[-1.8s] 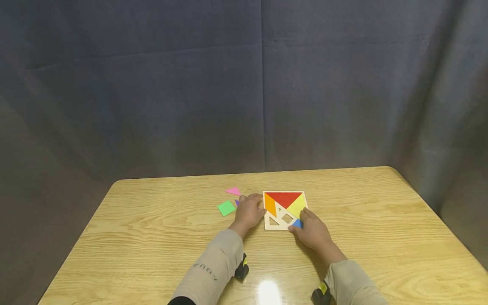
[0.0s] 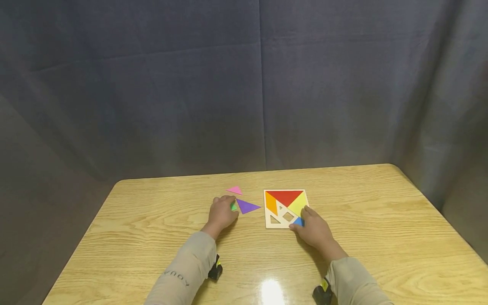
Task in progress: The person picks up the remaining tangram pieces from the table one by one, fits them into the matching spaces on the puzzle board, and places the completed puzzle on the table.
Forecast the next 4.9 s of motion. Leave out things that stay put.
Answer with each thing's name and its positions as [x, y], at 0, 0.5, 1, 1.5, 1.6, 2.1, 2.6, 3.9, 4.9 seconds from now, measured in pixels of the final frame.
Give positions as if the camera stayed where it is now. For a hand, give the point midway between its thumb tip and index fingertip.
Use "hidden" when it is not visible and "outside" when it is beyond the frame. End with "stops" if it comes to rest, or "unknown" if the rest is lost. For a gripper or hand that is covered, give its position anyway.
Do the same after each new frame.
left hand: [238, 202] [233, 202] [231, 202] [231, 204] [231, 205] [231, 205] [228, 206] [230, 205] [234, 204]

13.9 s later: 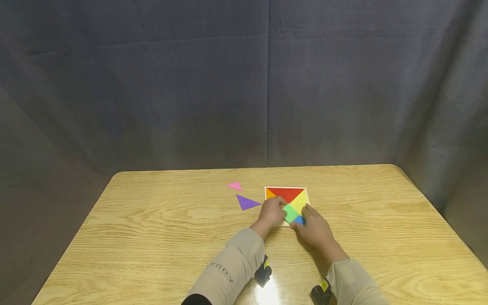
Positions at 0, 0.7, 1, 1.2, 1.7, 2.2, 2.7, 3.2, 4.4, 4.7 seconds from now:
left hand: [283, 206] [284, 208] [285, 209] [285, 209] [282, 210] [271, 205] [263, 200] [255, 196] [240, 188] [239, 187]

